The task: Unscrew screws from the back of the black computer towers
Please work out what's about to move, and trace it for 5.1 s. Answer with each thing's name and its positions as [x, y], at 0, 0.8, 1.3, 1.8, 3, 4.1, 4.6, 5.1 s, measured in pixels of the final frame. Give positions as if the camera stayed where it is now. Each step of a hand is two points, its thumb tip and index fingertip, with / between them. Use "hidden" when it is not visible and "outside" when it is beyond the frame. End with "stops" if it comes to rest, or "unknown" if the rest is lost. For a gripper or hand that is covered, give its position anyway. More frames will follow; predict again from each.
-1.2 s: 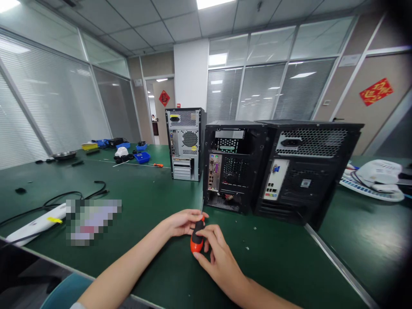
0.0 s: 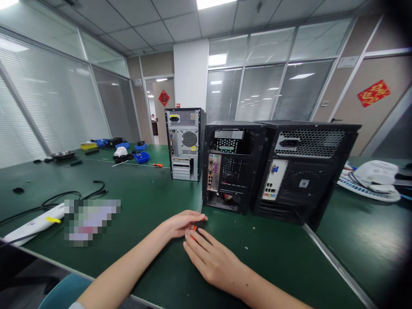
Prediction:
right hand: [194, 257]/[185, 246] [197, 254]/[189, 244] [199, 250]/[192, 242] [199, 249]/[195, 245] [195, 247]/[205, 244] [195, 257]/[188, 246] [196, 257]/[187, 243] [198, 254]/[191, 243]

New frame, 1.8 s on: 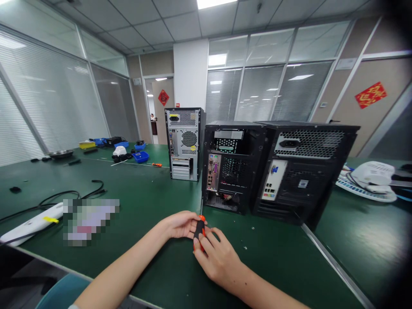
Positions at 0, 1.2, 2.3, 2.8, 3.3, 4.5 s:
right hand: [199, 249]/[195, 245] [195, 247]/[205, 244] [195, 257]/[188, 246] [196, 257]/[187, 243] [198, 254]/[191, 243] [200, 243]/[201, 244]

